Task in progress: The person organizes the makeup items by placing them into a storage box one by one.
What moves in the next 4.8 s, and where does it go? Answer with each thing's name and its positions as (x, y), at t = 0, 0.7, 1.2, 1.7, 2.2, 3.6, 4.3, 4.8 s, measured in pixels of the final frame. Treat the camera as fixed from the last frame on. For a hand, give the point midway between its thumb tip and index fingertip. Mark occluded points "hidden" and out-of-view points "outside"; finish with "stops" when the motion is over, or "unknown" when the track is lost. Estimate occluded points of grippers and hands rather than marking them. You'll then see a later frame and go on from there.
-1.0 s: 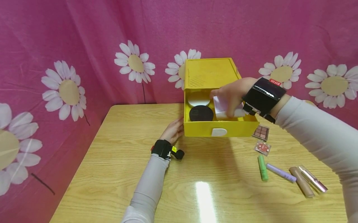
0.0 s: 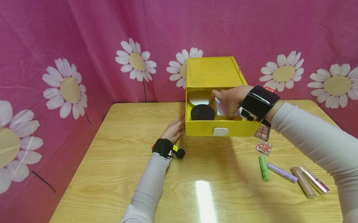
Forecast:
yellow drawer with white tab: (222, 122) (222, 122) (222, 122) (222, 122) (222, 122) (221, 115) (218, 101) (218, 98)
right hand: (222, 110) (218, 108) (217, 107) (213, 129) (216, 133) (214, 123) (213, 106) (212, 100)

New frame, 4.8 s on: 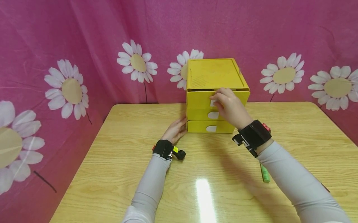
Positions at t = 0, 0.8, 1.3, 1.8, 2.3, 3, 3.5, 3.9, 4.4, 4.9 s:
yellow drawer with white tab: (214, 115) (214, 115) (214, 115) (214, 115) (214, 114) (214, 114) (214, 116) (215, 118) (215, 121) (216, 125)
right hand: (213, 101) (213, 99) (213, 100) (210, 109) (211, 116) (212, 116) (212, 118) (212, 121) (212, 127) (213, 136)

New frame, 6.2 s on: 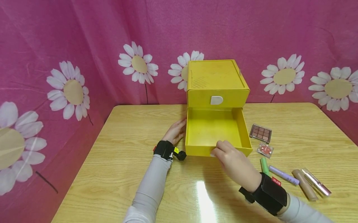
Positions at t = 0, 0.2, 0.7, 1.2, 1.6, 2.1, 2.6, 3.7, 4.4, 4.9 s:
small clear pink blush compact: (266, 150) (266, 150) (266, 150) (266, 150) (266, 150) (266, 150) (264, 150) (269, 138) (246, 117) (214, 123)
right hand: (214, 154) (215, 155) (215, 155) (213, 154) (240, 126) (256, 128) (256, 144) (260, 140) (238, 124) (210, 126)

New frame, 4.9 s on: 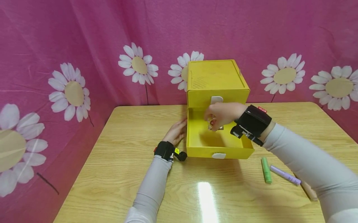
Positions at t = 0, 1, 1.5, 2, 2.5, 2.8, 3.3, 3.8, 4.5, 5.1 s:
small clear pink blush compact: (214, 123) (197, 126) stops
right hand: (210, 126) (194, 128) (194, 129) (194, 128) (200, 123) (218, 113) (257, 103) (256, 124) (256, 132) (255, 132)

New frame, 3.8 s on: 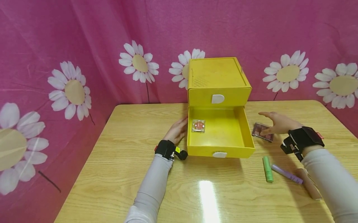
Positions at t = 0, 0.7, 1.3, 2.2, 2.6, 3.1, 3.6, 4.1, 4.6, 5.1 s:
brown eyeshadow palette: (263, 132) (262, 132) (261, 132) (268, 121) (260, 119) (236, 123) (225, 126) (221, 127) stops
right hand: (258, 123) (258, 131) (257, 131) (262, 121) (254, 119) (232, 124) (225, 127) (222, 126) stops

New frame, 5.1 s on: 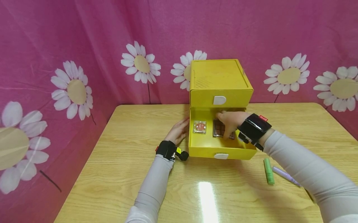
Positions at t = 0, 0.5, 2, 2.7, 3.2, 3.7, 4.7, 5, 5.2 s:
yellow drawer with white tab: (220, 135) (220, 135) (220, 135) (220, 135) (220, 133) (221, 128) (218, 117) stops
right hand: (221, 129) (215, 123) (219, 156) (219, 155) (217, 153) (218, 140) (214, 118) (216, 117) (217, 116)

